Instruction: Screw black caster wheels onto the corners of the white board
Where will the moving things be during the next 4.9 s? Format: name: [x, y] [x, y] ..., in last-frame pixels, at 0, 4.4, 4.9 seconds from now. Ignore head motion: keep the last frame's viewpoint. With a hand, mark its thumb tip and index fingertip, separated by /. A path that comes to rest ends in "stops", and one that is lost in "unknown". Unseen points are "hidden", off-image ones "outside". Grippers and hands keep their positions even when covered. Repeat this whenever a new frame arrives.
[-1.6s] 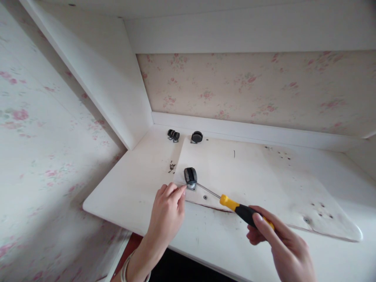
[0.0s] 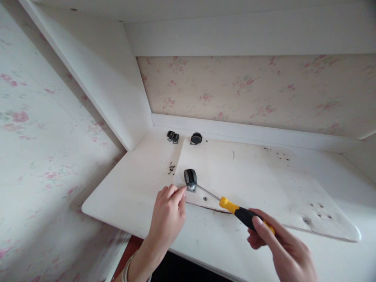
left hand: [182, 195]/[188, 188] [166, 187]/[165, 191] [167, 192]/[170, 191]

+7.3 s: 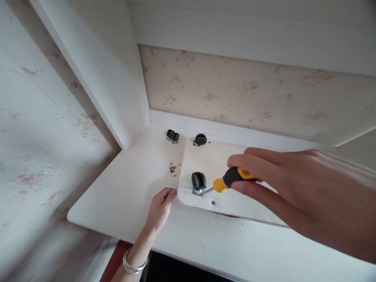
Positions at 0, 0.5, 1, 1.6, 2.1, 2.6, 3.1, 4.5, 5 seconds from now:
yellow and black screwdriver: [220, 185] [216, 185] [214, 184] [215, 187] [217, 188] [218, 194] [218, 193] [214, 195] [218, 193]
left hand: [175, 191]/[178, 196] [176, 192]/[180, 195] [176, 191]/[180, 194] [176, 193]/[177, 201] [174, 193]/[172, 205] stops
right hand: [237, 184]/[240, 169] [218, 179]/[239, 174] [223, 179]/[221, 171] [224, 185]/[230, 178] [225, 185]/[238, 177] [228, 192]/[240, 189] [226, 191]/[242, 183] [227, 198]/[234, 190] unknown

